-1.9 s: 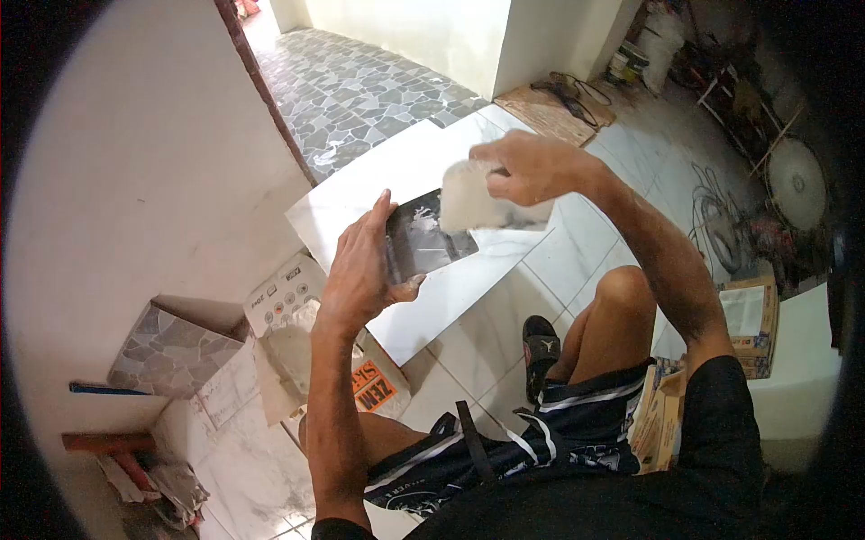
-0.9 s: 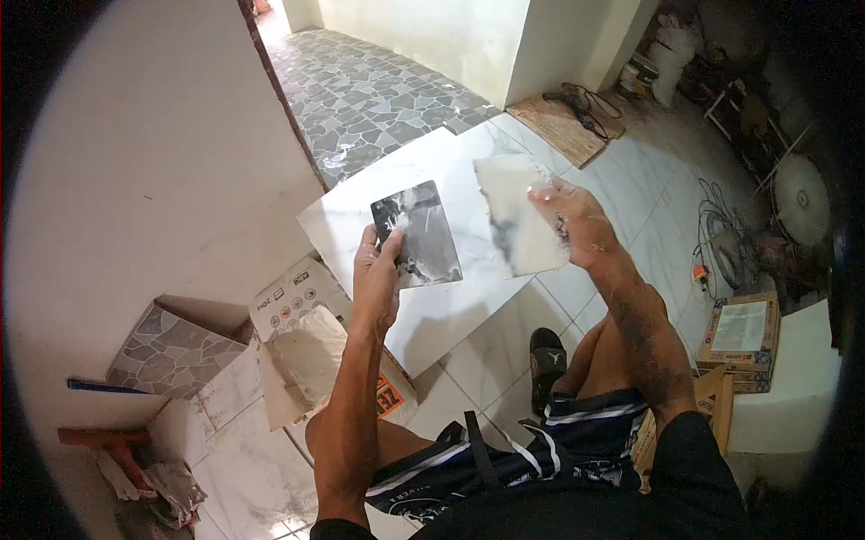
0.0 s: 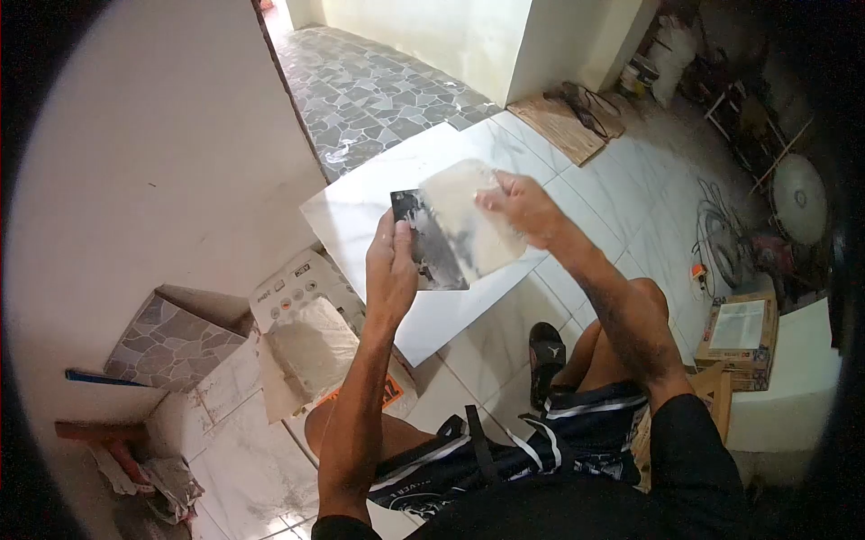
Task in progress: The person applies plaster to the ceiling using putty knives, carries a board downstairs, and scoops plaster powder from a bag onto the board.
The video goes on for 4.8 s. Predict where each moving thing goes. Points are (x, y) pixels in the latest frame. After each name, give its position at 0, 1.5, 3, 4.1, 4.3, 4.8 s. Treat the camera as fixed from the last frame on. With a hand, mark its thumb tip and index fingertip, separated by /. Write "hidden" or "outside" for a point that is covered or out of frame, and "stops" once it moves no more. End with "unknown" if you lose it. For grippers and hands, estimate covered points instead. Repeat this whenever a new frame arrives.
dark metal putty blade: (428, 243) (370, 226) (279, 278) (309, 383) (315, 371) (327, 373)
beige plaster-coated putty blade: (472, 219) (496, 217) (444, 172) (356, 188) stops
left hand: (401, 220)/(410, 204) (368, 231)/(394, 222) (244, 286)/(260, 293) (303, 355)/(300, 351) (275, 343)/(268, 342) (257, 353)/(252, 354)
right hand: (473, 198)/(463, 195) (503, 220)/(499, 205) (434, 160)/(431, 154) (319, 362)/(313, 344) (325, 365)/(329, 356) (340, 374)/(341, 364)

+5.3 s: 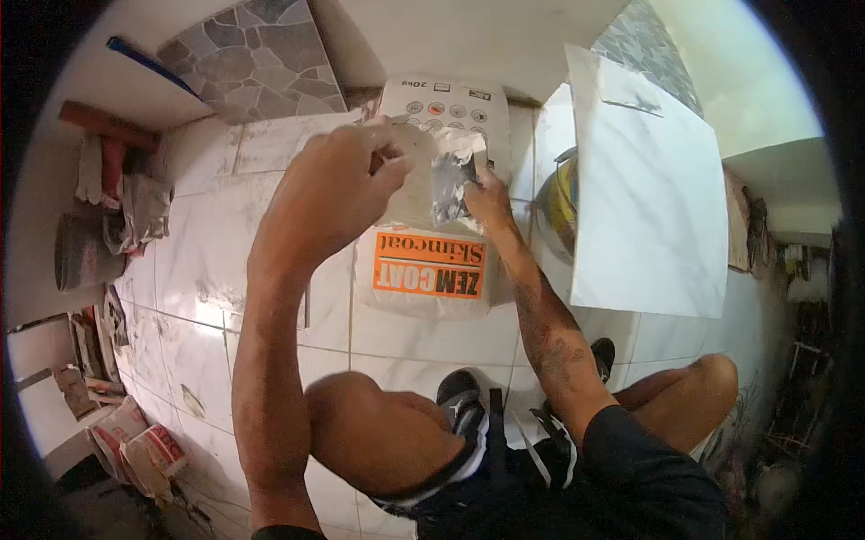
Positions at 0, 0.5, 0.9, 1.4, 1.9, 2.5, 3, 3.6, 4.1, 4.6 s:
dark metal putty blade: (456, 188) (454, 144) (435, 143) (431, 152) (433, 139) (426, 130) (482, 158) (461, 139) (480, 148) (491, 167)
left hand: (399, 160)/(389, 157) (371, 254)/(356, 247) (371, 252)/(355, 248) (364, 251)/(349, 248) (348, 246)/(340, 246) (352, 243)/(346, 244) stops
right hand: (467, 183)/(469, 172) (466, 156)/(466, 132) (450, 161)/(445, 142) (446, 155)/(441, 135) (444, 151)/(436, 126) (429, 141)/(424, 127) (460, 180)/(469, 164) (455, 163)/(458, 143) (465, 174)/(475, 156) (485, 187)/(498, 169)

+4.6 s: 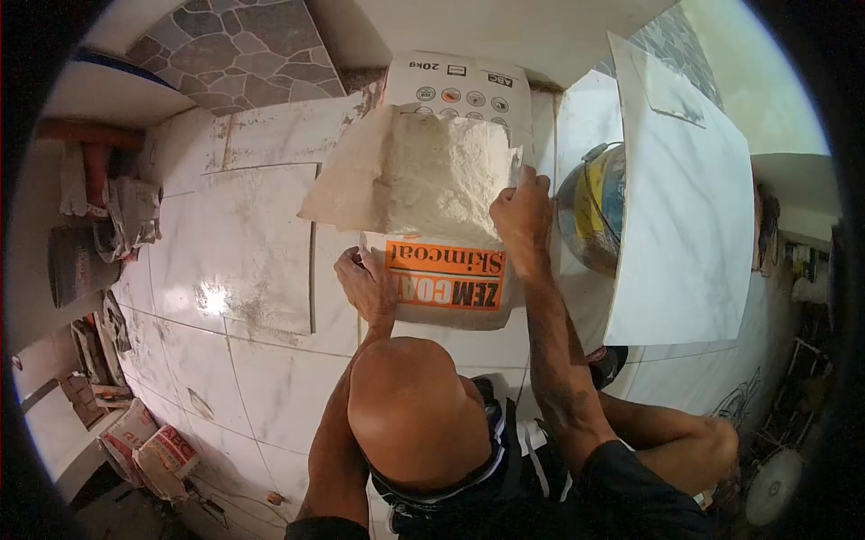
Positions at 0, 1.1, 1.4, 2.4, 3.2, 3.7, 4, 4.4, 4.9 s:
dark metal putty blade: (516, 169) (502, 144) (468, 156) (511, 191) (510, 187) (504, 187) (503, 204) (490, 203) (480, 209)
right hand: (509, 193)/(524, 171) (486, 174)/(496, 148) (477, 182)/(478, 157) (505, 208)/(516, 199) (500, 219)/(508, 201) (489, 213)/(498, 208) (502, 209)/(509, 210) (488, 203)/(488, 208) (467, 208)/(465, 211)

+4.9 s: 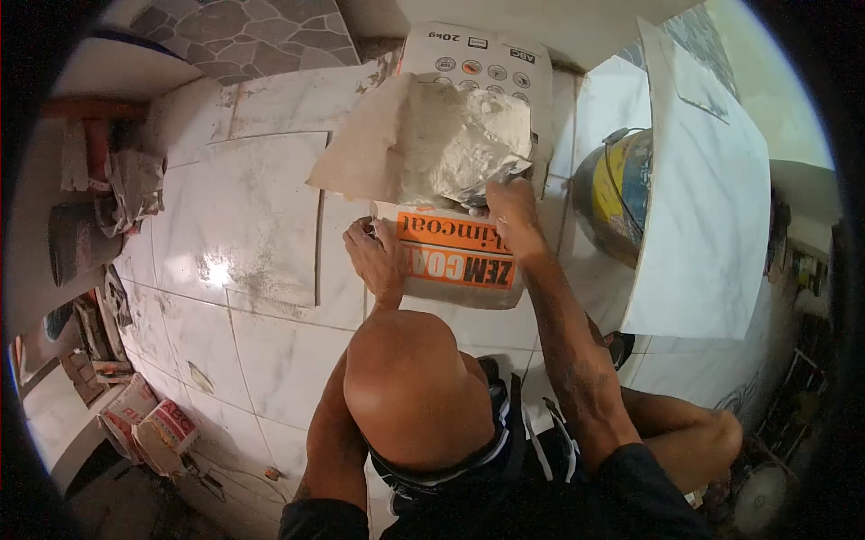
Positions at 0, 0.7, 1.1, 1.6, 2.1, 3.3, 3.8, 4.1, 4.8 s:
dark metal putty blade: (497, 184) (518, 155) (510, 149) (492, 154) (469, 158) (478, 152) (479, 142) (486, 132) (538, 99)
right hand: (484, 182)/(481, 185) (517, 168)/(526, 160) (515, 167)/(515, 154) (497, 167)/(491, 159) (478, 167)/(475, 160) (496, 170)/(485, 159) (506, 162)/(496, 148) (515, 156)/(503, 141) (574, 129)/(558, 111)

